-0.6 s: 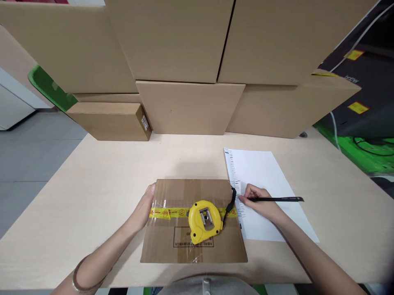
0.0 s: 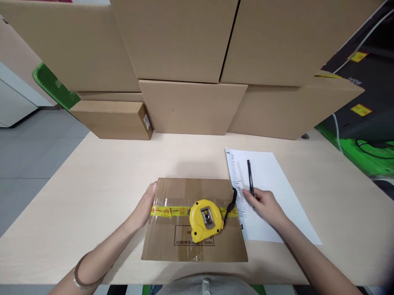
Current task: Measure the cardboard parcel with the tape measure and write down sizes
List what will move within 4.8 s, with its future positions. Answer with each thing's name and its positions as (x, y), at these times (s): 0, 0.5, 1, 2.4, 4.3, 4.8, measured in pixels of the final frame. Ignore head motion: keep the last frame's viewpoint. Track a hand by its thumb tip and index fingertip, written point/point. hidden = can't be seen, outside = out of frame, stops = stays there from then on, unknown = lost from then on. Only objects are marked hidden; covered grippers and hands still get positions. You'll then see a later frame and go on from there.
yellow tape measure: (206, 220) (206, 220) (203, 221) (260, 201) (218, 186) (254, 185)
black pen: (251, 183) (241, 186) stops
left hand: (159, 183)/(170, 183) (152, 184)/(159, 171) (146, 195)/(171, 190) (155, 198)/(169, 188) outside/(226, 266) (153, 188)/(154, 179)
right hand: (242, 190)/(257, 203) (252, 184)/(258, 192) (202, 241)/(197, 205) (247, 213)/(249, 203) (224, 194)/(206, 193) (248, 201)/(240, 189)

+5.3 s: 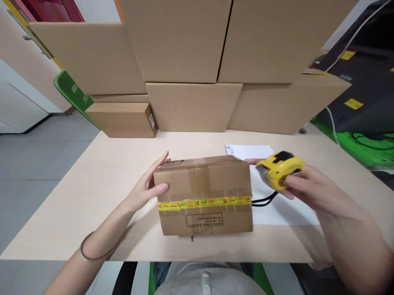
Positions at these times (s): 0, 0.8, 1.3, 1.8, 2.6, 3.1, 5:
yellow tape measure: (280, 169) (202, 179) (219, 177) (235, 175) (194, 195) (198, 196) (198, 196)
black pen: (235, 165) (235, 165) (235, 165) (235, 165) (235, 165) (235, 165) (261, 169)
left hand: (167, 181)/(167, 153) (174, 226)/(170, 185) (174, 225)/(171, 185) (175, 225)/(168, 182) unknown
right hand: (278, 175)/(264, 176) (200, 190)/(197, 178) unknown

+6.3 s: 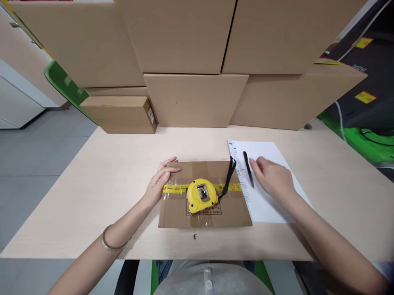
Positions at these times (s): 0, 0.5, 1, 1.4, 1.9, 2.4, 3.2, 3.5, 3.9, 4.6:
yellow tape measure: (202, 195) (195, 197) (185, 180) (261, 179) (196, 177) (239, 220) (215, 148) (214, 148) (225, 191) (273, 168)
left hand: (169, 172)/(180, 172) (156, 168)/(179, 171) (167, 180)/(178, 173) (168, 181)/(178, 172) (152, 170)/(178, 171) (197, 236)/(211, 211) (217, 259)/(230, 226) (218, 260)/(231, 225) (218, 276)/(228, 223) (167, 176)/(174, 157)
right hand: (250, 162)/(253, 171) (186, 214)/(187, 185) (181, 193)/(179, 176) (254, 189)/(256, 182) (193, 187)/(191, 178) (249, 223)/(227, 222) (222, 154)/(211, 154) (215, 154)/(210, 150) (233, 197)/(218, 197) (266, 178)/(270, 180)

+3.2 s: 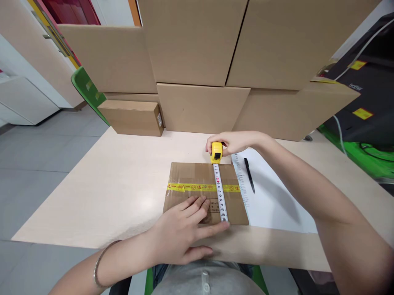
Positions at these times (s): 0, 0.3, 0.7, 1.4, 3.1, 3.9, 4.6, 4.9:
cardboard parcel with yellow tape: (205, 193) (205, 193) (205, 193) (208, 190) (217, 192) (204, 200) (202, 193) (202, 193)
yellow tape measure: (217, 152) (216, 151) (224, 191) (271, 172) (276, 178) (200, 180) (201, 190) (201, 190)
black pen: (249, 175) (249, 175) (249, 175) (249, 175) (249, 175) (249, 175) (249, 175) (250, 163)
left hand: (214, 253)/(228, 223) (215, 254)/(229, 222) (215, 267)/(226, 219) (172, 173)/(179, 157) (178, 217)/(177, 180) (175, 171)/(179, 166) (170, 172)/(178, 163) (170, 172)/(178, 165)
right hand: (224, 157)/(213, 156) (217, 156)/(213, 152) (232, 196)/(217, 195) (263, 180)/(267, 183) (272, 186)/(264, 168) (194, 179)/(189, 166) (245, 173)/(254, 180) (247, 172)/(255, 181)

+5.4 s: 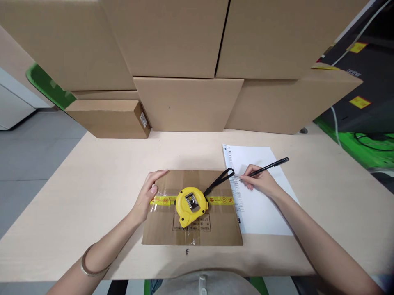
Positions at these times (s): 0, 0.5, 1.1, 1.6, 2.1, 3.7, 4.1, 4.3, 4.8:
yellow tape measure: (191, 206) (191, 206) (191, 206) (191, 206) (191, 206) (164, 192) (199, 194) (255, 192) (221, 188)
black pen: (265, 168) (257, 170) (258, 170) (260, 170) (252, 162) (231, 178) stops
left hand: (155, 185)/(166, 173) (155, 186)/(166, 173) (155, 185)/(166, 173) (155, 185)/(166, 173) (155, 186)/(166, 173) (140, 184)/(170, 177) (156, 194)/(169, 178) stops
right hand: (239, 175)/(247, 178) (232, 176)/(241, 181) (233, 176)/(242, 181) (233, 175)/(243, 180) (236, 171)/(247, 181) (156, 208)/(158, 180) (195, 205)/(195, 192) (244, 203)/(248, 197) (214, 200)/(219, 192)

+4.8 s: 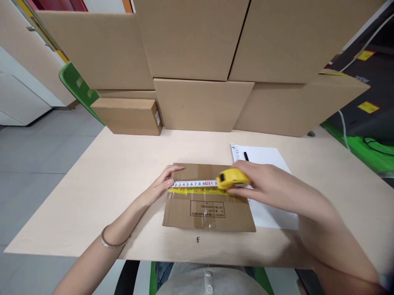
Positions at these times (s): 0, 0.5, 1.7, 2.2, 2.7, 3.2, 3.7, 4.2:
cardboard parcel with yellow tape: (208, 196) (208, 196) (208, 196) (208, 196) (212, 195) (217, 192) stops
yellow tape measure: (233, 179) (226, 199) (222, 155) (257, 188) (271, 173) (218, 168) (224, 179) (288, 178)
left hand: (172, 180)/(182, 169) (181, 193)/(187, 170) (217, 256)/(234, 229) (168, 176)/(166, 166) (176, 171)/(177, 155) (181, 220)/(165, 171) (181, 220)/(180, 184) (180, 217)/(179, 184)
right hand: (228, 188)/(232, 182) (225, 198)/(214, 200) (229, 166)/(217, 160) (256, 201)/(246, 186) (269, 175)/(258, 173) (211, 186)/(215, 168) (222, 192)/(223, 180) (284, 189)/(284, 182)

